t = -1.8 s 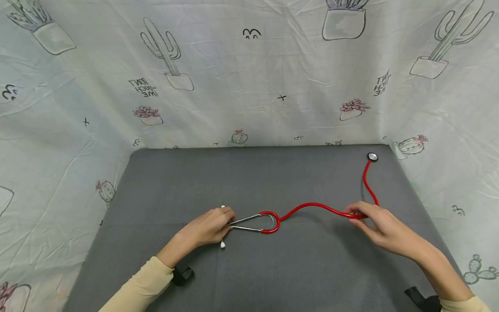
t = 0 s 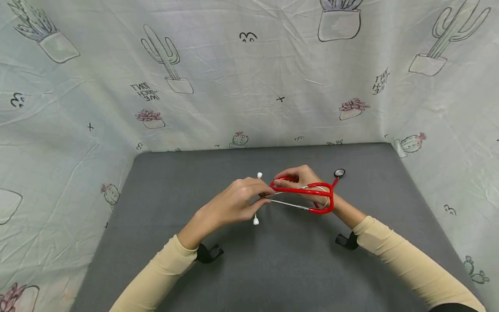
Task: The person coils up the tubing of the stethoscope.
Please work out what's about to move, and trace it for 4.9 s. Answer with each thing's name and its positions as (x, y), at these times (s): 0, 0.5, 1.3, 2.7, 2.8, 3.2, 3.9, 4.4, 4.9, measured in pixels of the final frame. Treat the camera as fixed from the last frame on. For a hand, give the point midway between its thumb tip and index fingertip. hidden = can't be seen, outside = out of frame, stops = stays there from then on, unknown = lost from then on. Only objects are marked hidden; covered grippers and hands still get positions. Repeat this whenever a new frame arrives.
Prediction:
red stethoscope: (308, 192) (297, 180) (283, 173) (297, 205) (298, 205) (301, 203) (293, 194) (284, 182) (276, 179)
left hand: (269, 201) (262, 188) (254, 180) (271, 213) (272, 215) (273, 218) (266, 208) (260, 194) (254, 184)
right hand: (274, 184) (267, 201) (269, 211) (279, 196) (281, 194) (288, 186) (292, 192) (286, 202) (280, 207)

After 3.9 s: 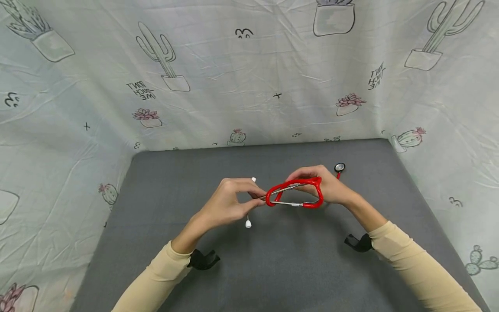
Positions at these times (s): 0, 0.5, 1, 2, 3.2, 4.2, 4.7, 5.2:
red stethoscope: (290, 189) (282, 177) (273, 174) (256, 169) (287, 212) (287, 216) (285, 211) (282, 194)
left hand: (264, 204) (258, 190) (252, 180) (237, 170) (269, 219) (263, 222) (258, 218) (257, 202)
right hand: (289, 187) (283, 197) (278, 202) (282, 217) (286, 169) (290, 174) (293, 185) (292, 197)

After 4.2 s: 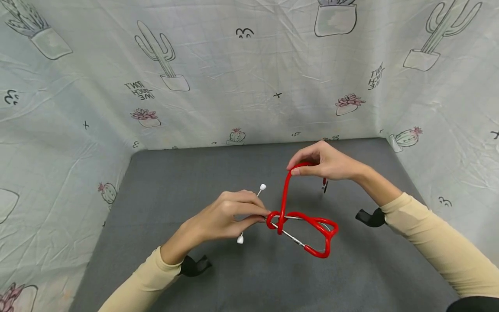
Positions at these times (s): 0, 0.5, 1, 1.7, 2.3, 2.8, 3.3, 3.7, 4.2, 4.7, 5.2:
red stethoscope: (288, 217) (287, 211) (283, 194) (273, 171) (264, 168) (262, 177) (277, 197) (286, 216) (286, 216) (287, 217) (282, 200)
left hand: (265, 223) (260, 219) (258, 203) (253, 180) (248, 178) (245, 185) (257, 203) (263, 220) (263, 221) (264, 222) (260, 207)
right hand: (291, 174) (294, 185) (293, 197) (283, 213) (284, 228) (296, 228) (301, 199) (288, 177) (289, 183) (285, 194) (282, 198)

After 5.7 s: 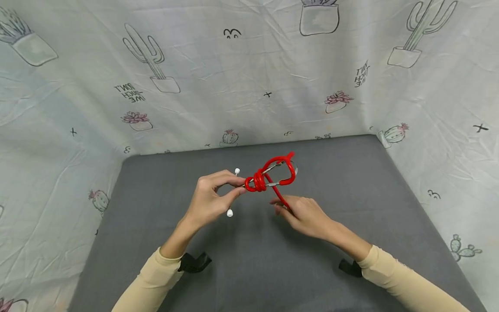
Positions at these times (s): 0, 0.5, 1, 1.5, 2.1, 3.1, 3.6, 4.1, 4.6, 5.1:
red stethoscope: (264, 179) (261, 174) (260, 179) (262, 186) (273, 203) (270, 191) (284, 211) (284, 205) (281, 200) (274, 190)
left hand: (244, 190) (241, 184) (243, 188) (245, 197) (255, 212) (255, 198) (263, 218) (262, 213) (261, 207) (254, 199)
right hand: (272, 209) (265, 228) (280, 222) (280, 199) (286, 201) (273, 212) (280, 180) (289, 181) (289, 191) (287, 202)

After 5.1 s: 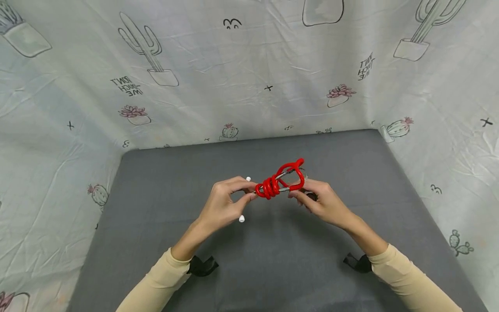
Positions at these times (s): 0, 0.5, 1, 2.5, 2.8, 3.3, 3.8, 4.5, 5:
red stethoscope: (275, 185) (276, 186) (275, 187) (277, 197) (278, 195) (281, 195) (280, 199) (277, 193) (278, 192)
right hand: (288, 198) (278, 213) (285, 211) (287, 193) (290, 192) (290, 189) (291, 198) (290, 196) (290, 186)

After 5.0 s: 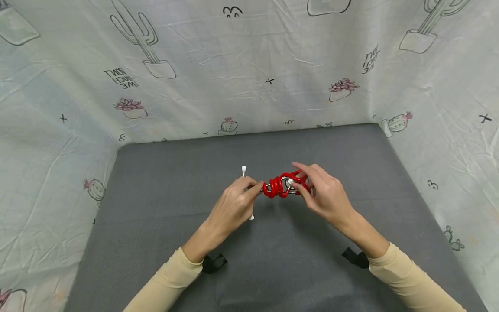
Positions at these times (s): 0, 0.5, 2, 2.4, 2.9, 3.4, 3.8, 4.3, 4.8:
red stethoscope: (279, 186) (282, 190) (280, 192) (280, 192) (280, 193) (281, 196) (281, 198) (276, 198) (275, 198)
left hand: (258, 189) (260, 191) (258, 193) (261, 196) (262, 197) (262, 198) (263, 201) (259, 195) (260, 201)
right hand: (292, 180) (293, 186) (291, 191) (293, 189) (294, 190) (293, 192) (290, 195) (284, 195) (281, 196)

